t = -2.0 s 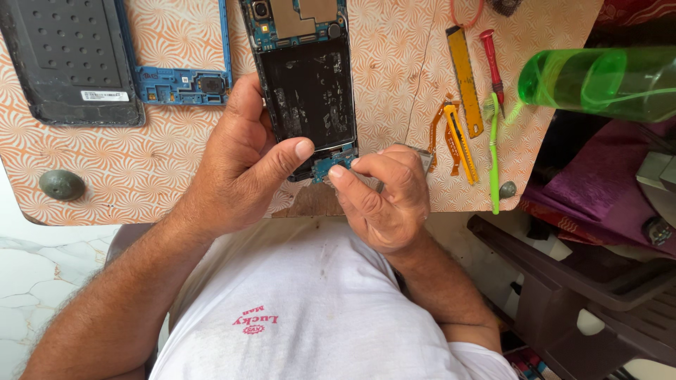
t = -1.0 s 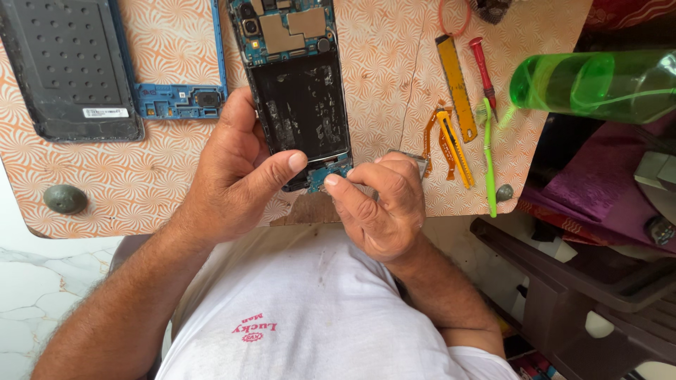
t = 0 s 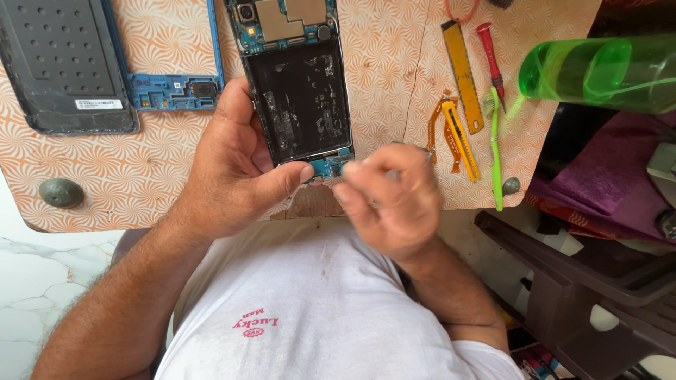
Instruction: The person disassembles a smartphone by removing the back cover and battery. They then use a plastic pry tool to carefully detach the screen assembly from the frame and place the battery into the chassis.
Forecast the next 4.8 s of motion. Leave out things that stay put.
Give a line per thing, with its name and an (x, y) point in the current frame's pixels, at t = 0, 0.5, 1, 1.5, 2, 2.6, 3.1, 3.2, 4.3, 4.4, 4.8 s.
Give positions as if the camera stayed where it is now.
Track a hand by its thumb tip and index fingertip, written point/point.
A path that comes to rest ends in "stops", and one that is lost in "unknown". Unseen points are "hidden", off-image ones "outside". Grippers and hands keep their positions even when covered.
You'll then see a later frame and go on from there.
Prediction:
opened smartphone chassis: (298, 79) (302, 81) (301, 80) (297, 83) (300, 81) (284, 66) (281, 64) (281, 62) (284, 70) stops
small blue charging circuit board: (328, 167) (331, 170) (331, 170) (327, 179) (332, 175) (338, 155) (338, 152) (339, 151) (334, 158) (333, 159) (330, 162)
left hand: (309, 170)/(287, 75) (311, 177)/(290, 79) (310, 177)/(286, 79) (307, 180)/(286, 86) (310, 179)/(287, 83) (312, 163)/(277, 79) (313, 161)/(278, 79) (313, 160)/(278, 77) (309, 166)/(275, 74) stops
right hand: (339, 186)/(351, 169) (351, 166)/(362, 120) (350, 178)/(363, 122) (334, 203)/(369, 161) (331, 196)/(362, 168) (309, 182)/(370, 137) (319, 175)/(366, 137) (322, 176)/(367, 138) (333, 177)/(363, 152) (335, 175)/(363, 153) (328, 180)/(356, 162)

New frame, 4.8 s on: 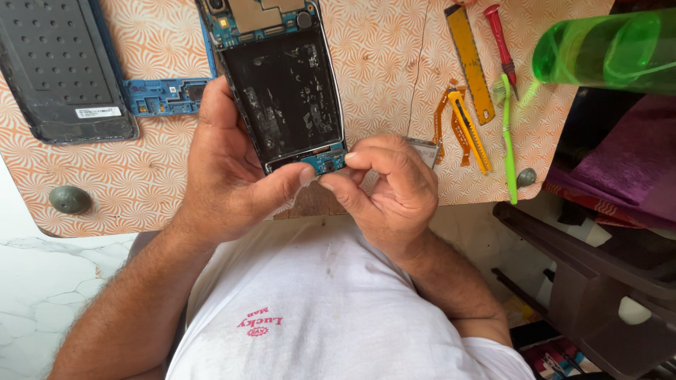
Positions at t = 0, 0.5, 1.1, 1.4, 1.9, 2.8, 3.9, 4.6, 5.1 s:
opened smartphone chassis: (278, 72) (288, 77) (300, 82) (303, 85) (302, 84) (300, 84) (307, 97) (311, 99) (312, 103)
small blue charging circuit board: (325, 161) (323, 172) (323, 176) (324, 178) (325, 177) (325, 178) (327, 193) (327, 193) (323, 199)
left hand: (309, 172)/(262, 75) (304, 175)/(271, 79) (282, 160)/(282, 86) (301, 177)/(283, 81) (307, 181)/(279, 74) (313, 184)/(281, 87) (316, 196)/(297, 90) (314, 198)/(293, 88) (310, 196)/(298, 98)
right hand: (326, 179)/(353, 160) (347, 173)/(344, 141) (347, 175)/(347, 143) (346, 177)/(348, 145) (341, 178)/(344, 146) (338, 181)/(342, 151) (353, 166)/(351, 171) (355, 149)/(350, 157) (355, 155)/(353, 155)

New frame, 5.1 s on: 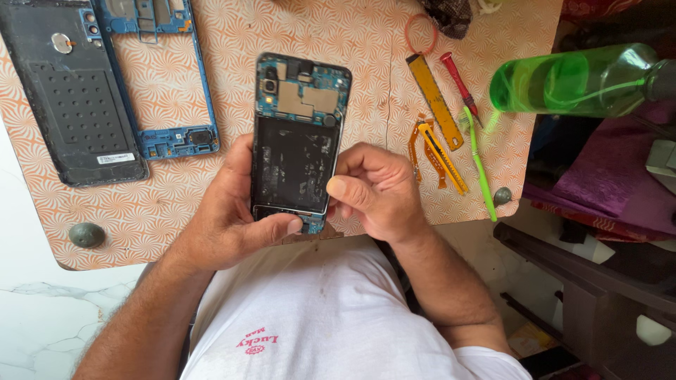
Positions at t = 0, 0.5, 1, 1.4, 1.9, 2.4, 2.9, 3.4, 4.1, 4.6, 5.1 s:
opened smartphone chassis: (297, 142) (305, 149) (304, 149) (299, 147) (293, 141) (294, 136) (283, 134) (288, 139) (277, 132) (286, 135) (291, 135)
silver Samsung battery: (392, 185) (392, 185) (392, 185) (392, 185) (392, 185) (392, 185) (392, 185) (392, 185) (392, 185) (371, 203) (393, 211)
small blue charging circuit board: (311, 224) (311, 230) (312, 230) (307, 230) (305, 226) (308, 214) (300, 214) (300, 218) (302, 207) (309, 208) (309, 211)
left hand: (298, 222)/(285, 139) (299, 231)/(290, 145) (301, 230)/(289, 144) (296, 230)/(284, 144) (292, 222)/(276, 134) (292, 213)/(278, 128) (282, 214)/(272, 131) (280, 216)/(273, 132) (284, 210)/(265, 128) (292, 209)/(272, 127) (293, 212)/(278, 126)
right hand: (337, 184)/(336, 184) (342, 188)/(345, 184) (354, 153)/(345, 161) (337, 188)/(333, 174) (332, 186)/(330, 177) (331, 180)/(332, 173) (328, 183)/(319, 167) (324, 189)/(321, 181) (384, 205)/(417, 183) (374, 219)/(413, 169) (407, 205)/(418, 195)

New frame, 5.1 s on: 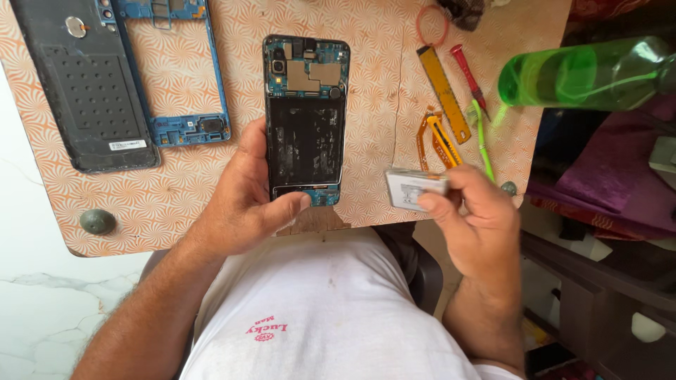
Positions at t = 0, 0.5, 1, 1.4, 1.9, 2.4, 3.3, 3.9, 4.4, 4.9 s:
opened smartphone chassis: (306, 120) (306, 127) (306, 126) (308, 125) (311, 123) (311, 129) (310, 137) (307, 138) (310, 141) (309, 146)
silver Samsung battery: (416, 190) (368, 129) (313, 144) (311, 149) (309, 157) (309, 155) (307, 162) (305, 163) (307, 165) (305, 172)
small blue charging circuit board: (322, 197) (318, 204) (316, 207) (316, 206) (316, 204) (310, 207) (310, 210) (311, 210) (313, 206) (305, 213)
left hand: (307, 199)/(293, 112) (298, 204)/(295, 119) (296, 208)/(293, 118) (296, 206)/(295, 119) (292, 202)/(293, 118) (290, 178)/(300, 125) (285, 167)/(306, 135) (284, 168)/(304, 134) (294, 177)/(306, 137) (292, 176)/(302, 137)
right hand: (421, 194)/(431, 184) (388, 143)/(409, 96) (329, 155)/(357, 112) (325, 161)/(354, 121) (327, 159)/(347, 112) (327, 151)/(344, 127) (334, 150)/(340, 123) (346, 149)/(368, 106) (338, 151)/(335, 118) (338, 149)/(336, 121)

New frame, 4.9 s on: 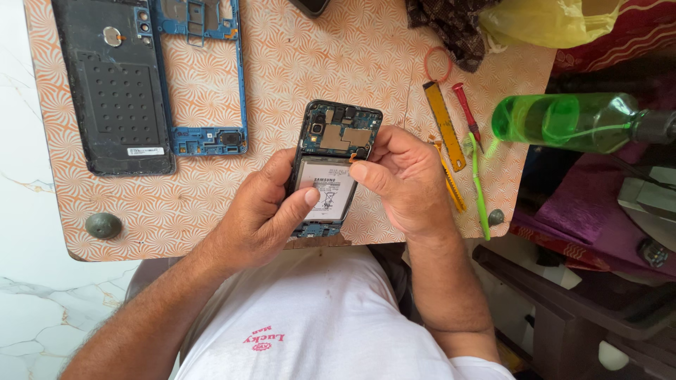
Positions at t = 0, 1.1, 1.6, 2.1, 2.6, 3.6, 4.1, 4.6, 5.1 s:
left hand: (313, 194)/(324, 157) (314, 202)/(320, 163) (315, 202)/(320, 168) (313, 202)/(318, 167) (314, 203)/(320, 165) (314, 205)/(317, 163) (323, 193)/(316, 156) (341, 166)/(324, 119) (343, 168)/(330, 119)

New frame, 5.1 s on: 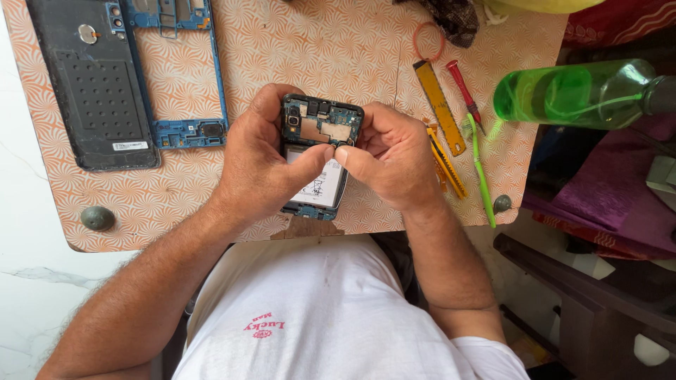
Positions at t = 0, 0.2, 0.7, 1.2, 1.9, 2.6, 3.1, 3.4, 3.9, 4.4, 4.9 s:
opened smartphone chassis: (318, 154) (319, 155) (321, 153) (320, 157) (316, 158) (317, 154) (321, 152) (322, 151) (318, 149) (319, 147) (318, 139)
silver Samsung battery: (318, 179) (319, 179) (321, 178) (319, 183) (316, 186) (322, 184) (320, 177) (318, 176) (316, 173) (315, 170) (317, 160)
small blue charging circuit board: (318, 213) (321, 213) (323, 211) (317, 217) (315, 220) (324, 214) (325, 211) (322, 210) (317, 206) (318, 204) (322, 196)
left hand: (327, 152)/(310, 103) (328, 152)/(312, 106) (328, 150)/(311, 105) (323, 153)/(306, 112) (319, 152)/(302, 113) (324, 144)/(301, 100) (312, 162)/(308, 85) (311, 164)/(307, 98) (308, 163)/(303, 97) (305, 159)/(297, 92) (312, 156)/(306, 97)
right hand: (340, 152)/(339, 130) (342, 151)/(342, 133) (344, 147)/(343, 132) (353, 158)/(344, 134) (345, 162)/(341, 140) (343, 153)/(341, 136) (343, 143)/(344, 128) (351, 145)/(341, 119) (343, 142)/(338, 122) (338, 142)/(336, 116) (340, 136)/(337, 108)

